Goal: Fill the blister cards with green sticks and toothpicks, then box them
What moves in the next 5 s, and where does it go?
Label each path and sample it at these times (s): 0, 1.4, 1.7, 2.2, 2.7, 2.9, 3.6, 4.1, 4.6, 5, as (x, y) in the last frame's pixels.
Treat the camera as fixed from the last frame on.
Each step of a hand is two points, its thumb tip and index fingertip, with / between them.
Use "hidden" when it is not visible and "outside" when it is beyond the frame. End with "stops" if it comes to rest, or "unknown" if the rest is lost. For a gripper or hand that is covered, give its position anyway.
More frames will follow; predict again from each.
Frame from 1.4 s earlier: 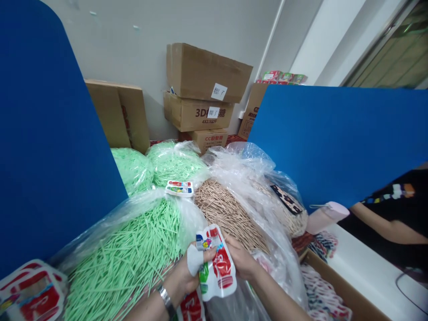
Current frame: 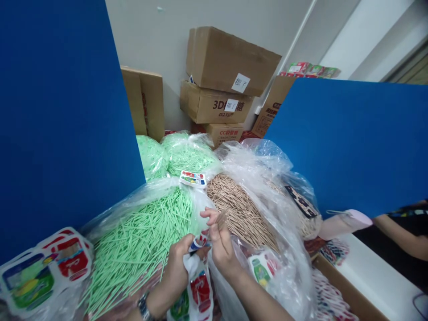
green and red printed pouch: (199, 249) (178, 231) (158, 241) (145, 242) (135, 235) (137, 237) (124, 224) (125, 225) (124, 229) (131, 232)
bunch of green sticks: hidden hidden hidden hidden hidden hidden (159, 240) (165, 242) (186, 217) (182, 217)
left hand: (205, 248)/(197, 255) (170, 235)/(170, 235) (158, 241)/(152, 256) (147, 248)/(133, 261) (134, 247)/(116, 260) (136, 249)/(117, 261) (126, 235)/(122, 242) (129, 235)/(128, 237) (128, 239)/(129, 237) (134, 243)/(135, 241)
right hand: (216, 225)/(207, 224) (186, 229)/(185, 216) (162, 235)/(168, 237) (152, 237)/(151, 235) (166, 257)/(159, 253) (160, 259)/(161, 255) (157, 234)/(158, 231) (155, 231)/(158, 229) (181, 216)/(182, 217) (185, 218)/(181, 220)

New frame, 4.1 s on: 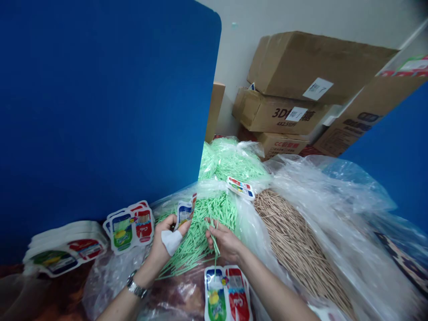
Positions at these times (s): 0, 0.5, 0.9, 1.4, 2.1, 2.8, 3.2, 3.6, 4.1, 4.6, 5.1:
green and red printed pouch: (186, 212) (184, 215) (189, 220) (192, 222) (207, 238) (207, 239) (209, 237) (202, 241) (204, 242) (203, 244) (135, 242)
bunch of green sticks: (213, 240) (232, 223) (226, 221) (216, 226) (243, 215) (219, 229) (232, 225) hidden hidden hidden hidden
left hand: (189, 222)/(186, 223) (188, 225)/(186, 223) (192, 230)/(190, 229) (192, 233)/(188, 237) (208, 248)/(198, 256) (205, 248)/(204, 254) (208, 246)/(204, 251) (206, 245)/(201, 254) (204, 244)/(204, 244) (198, 241)/(196, 244) (132, 244)/(132, 241)
right hand: (208, 226)/(206, 225) (227, 220)/(227, 221) (229, 223)/(224, 224) (219, 226)/(214, 228) (245, 204)/(236, 206) (215, 226)/(209, 221) (218, 221)/(210, 204) (210, 238)/(204, 212) (219, 226)/(214, 221) (213, 231)/(209, 235) (230, 278)/(228, 267)

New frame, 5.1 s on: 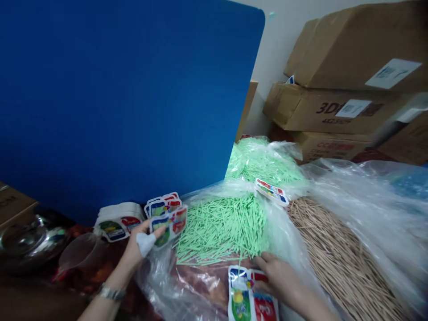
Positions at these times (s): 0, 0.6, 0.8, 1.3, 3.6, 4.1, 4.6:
green and red printed pouch: (167, 226) (173, 214) (183, 213) stops
green and red printed pouch: (253, 296) (255, 288) (266, 287) (271, 282) (282, 269) (283, 269) (419, 269)
bunch of brown sticks: hidden hidden hidden hidden (337, 257) (344, 263) (368, 283)
left hand: (167, 226)/(166, 224) (181, 224)/(174, 208) (230, 276)/(232, 256) (261, 283)/(251, 258) (273, 278)/(262, 275) (274, 277)/(264, 274) (352, 257)/(345, 245)
right hand: (256, 280)/(254, 269) (263, 266)/(262, 271) (268, 263)/(267, 269) (267, 255)/(264, 249) (332, 260)/(334, 259) (334, 259)/(334, 255) (355, 273)/(351, 284)

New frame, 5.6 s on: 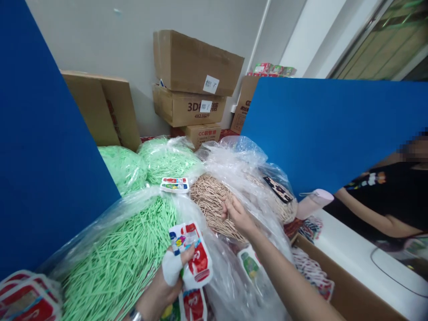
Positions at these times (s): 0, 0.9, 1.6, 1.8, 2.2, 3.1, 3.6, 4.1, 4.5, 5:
green and red printed pouch: (191, 255) (167, 277) (172, 264) (169, 267) (155, 269) (112, 255) (81, 273) (67, 276) (62, 272) (59, 273)
bunch of brown sticks: (227, 206) (219, 206) (189, 226) (184, 230) hidden hidden hidden hidden hidden hidden
bunch of green sticks: hidden hidden hidden hidden hidden hidden hidden hidden (124, 247) (137, 244)
left hand: (198, 247)/(202, 249) (177, 273)/(177, 275) (177, 267)/(176, 273) (174, 265)/(176, 267) (168, 267)/(167, 273) (109, 271)/(92, 289) (83, 287)/(69, 309) (74, 286)/(75, 290) (67, 281)/(73, 278) (70, 282)/(74, 278)
right hand: (225, 204)/(219, 203) (213, 200)/(214, 207) (185, 225)/(181, 231) (179, 236)/(173, 239) (168, 255)/(156, 234) (133, 247)/(125, 241) (116, 296)/(114, 290) (121, 283)/(116, 282) (117, 251)/(119, 257) (130, 244)/(135, 245)

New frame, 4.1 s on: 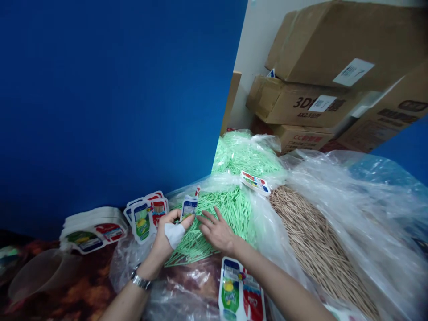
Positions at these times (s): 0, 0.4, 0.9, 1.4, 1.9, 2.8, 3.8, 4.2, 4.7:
green and red printed pouch: (189, 208) (185, 203) (184, 203) (188, 205) (199, 195) (199, 194) (205, 194) (204, 191) (201, 204)
bunch of green sticks: hidden (216, 210) (219, 213) (226, 212) (225, 212) (222, 224) (235, 210) (224, 242) (232, 236)
left hand: (193, 216)/(191, 219) (189, 210)/(188, 210) (189, 212)/(189, 211) (193, 213)/(192, 211) (209, 200)/(208, 198) (212, 199)/(211, 199) (217, 200)/(215, 200) (211, 201)/(209, 205) (205, 211)/(204, 209)
right hand: (203, 233)/(199, 230) (212, 210)/(211, 215) (215, 210)/(217, 212) (224, 204)/(222, 209) (232, 200)/(226, 201) (232, 204)/(225, 207) (244, 204)/(230, 204) (216, 244)/(222, 253) (233, 225)/(232, 234)

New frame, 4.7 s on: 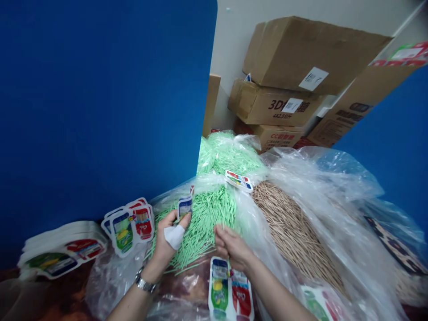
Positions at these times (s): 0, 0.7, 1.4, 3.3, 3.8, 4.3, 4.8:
green and red printed pouch: (185, 208) (188, 214) (187, 223) (208, 227) (175, 244) (131, 227) (135, 228)
green and red printed pouch: (231, 288) (231, 288) (231, 288) (231, 288) (231, 288) (231, 288) (236, 279)
bunch of green sticks: (218, 235) (219, 233) (227, 239) hidden hidden hidden hidden
left hand: (189, 215)/(189, 213) (196, 220)/(194, 219) (191, 233)/(188, 237) (194, 233)/(199, 242) (169, 244)/(167, 237) (131, 228)/(110, 220) (178, 245)/(172, 225)
right hand: (218, 225)/(218, 234) (218, 215)/(215, 225) (224, 239)/(225, 244) (223, 209)/(219, 215) (216, 233)/(211, 228) (235, 269)/(236, 265) (238, 250)/(239, 254)

